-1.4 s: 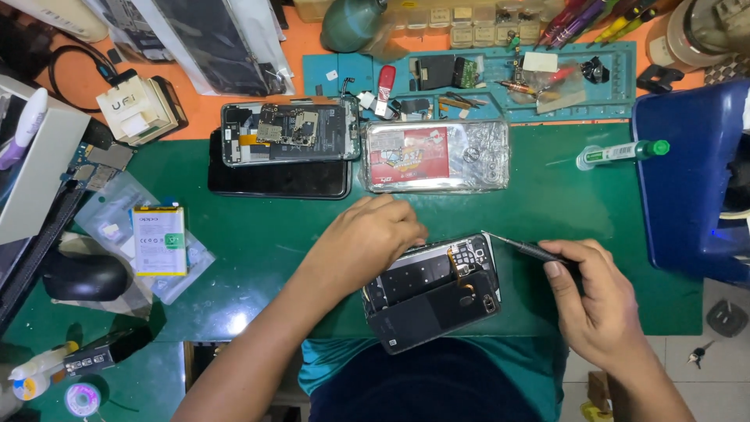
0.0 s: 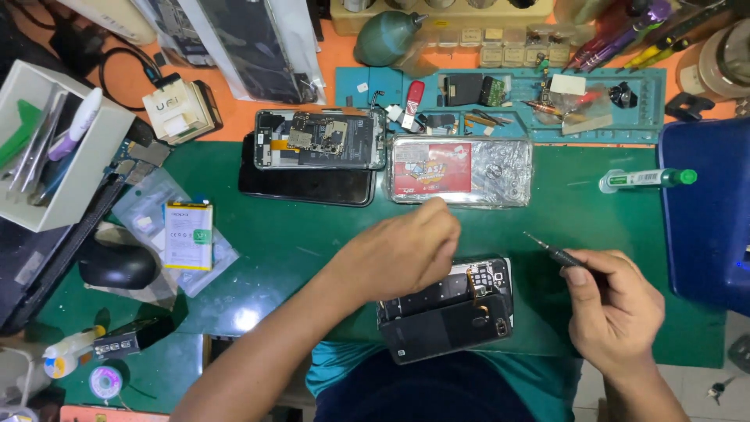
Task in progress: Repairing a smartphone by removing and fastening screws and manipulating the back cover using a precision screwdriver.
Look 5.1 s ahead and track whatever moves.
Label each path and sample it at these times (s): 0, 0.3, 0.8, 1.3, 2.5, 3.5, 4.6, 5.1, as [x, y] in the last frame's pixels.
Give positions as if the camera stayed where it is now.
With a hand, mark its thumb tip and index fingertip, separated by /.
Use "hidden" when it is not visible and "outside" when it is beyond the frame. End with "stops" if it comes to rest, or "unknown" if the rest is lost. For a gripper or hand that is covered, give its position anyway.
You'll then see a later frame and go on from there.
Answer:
precision screwdriver: [565, 258] [533, 265] [522, 267] [534, 269] [496, 275] [474, 271] [496, 268] hidden
opened black smartphone body: [445, 290] [445, 290] [445, 290] [445, 290] [436, 289] [435, 288] [411, 289] [416, 288]
left hand: [450, 242]/[441, 247] [429, 229]/[433, 229] [437, 238]/[446, 253] [448, 242]/[456, 254] [437, 267]/[465, 261] [439, 265]/[462, 260] [409, 338]/[416, 318] [412, 366]/[416, 324]
right hand: [576, 268]/[572, 257] [542, 280]/[555, 258] [531, 282]/[535, 266] [544, 286]/[542, 264] [499, 286]/[492, 270] [474, 279]/[480, 269] [499, 288]/[536, 288] [526, 279]/[505, 268]

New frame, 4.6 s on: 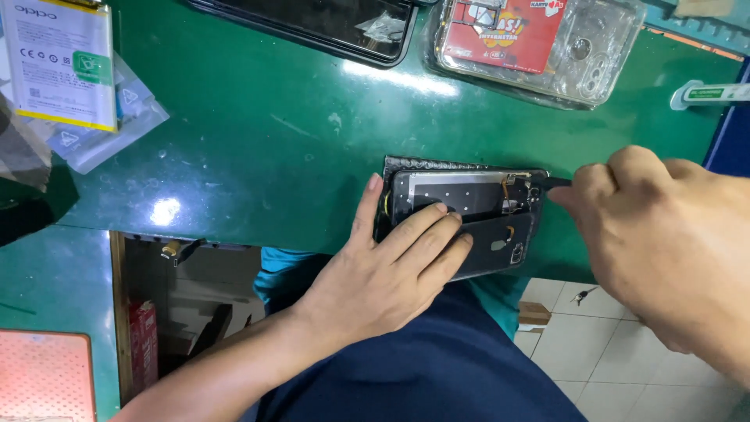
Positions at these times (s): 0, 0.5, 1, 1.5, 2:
precision screwdriver: [565, 184] hidden hidden hidden [679, 185]
opened black smartphone body: [464, 199] [473, 200] [482, 198] [502, 201] [525, 202]
black phone back cover: [469, 249] [476, 263] [482, 263] [491, 268] [496, 268]
left hand: [453, 264]/[465, 239] [452, 299]/[470, 248] [471, 304]/[479, 248] [501, 309]/[502, 257] [508, 315]/[520, 272]
right hand: [563, 210]/[620, 214] [624, 202]/[597, 185] [626, 198]/[611, 207] [622, 216]/[609, 212] [676, 195]/[709, 189]

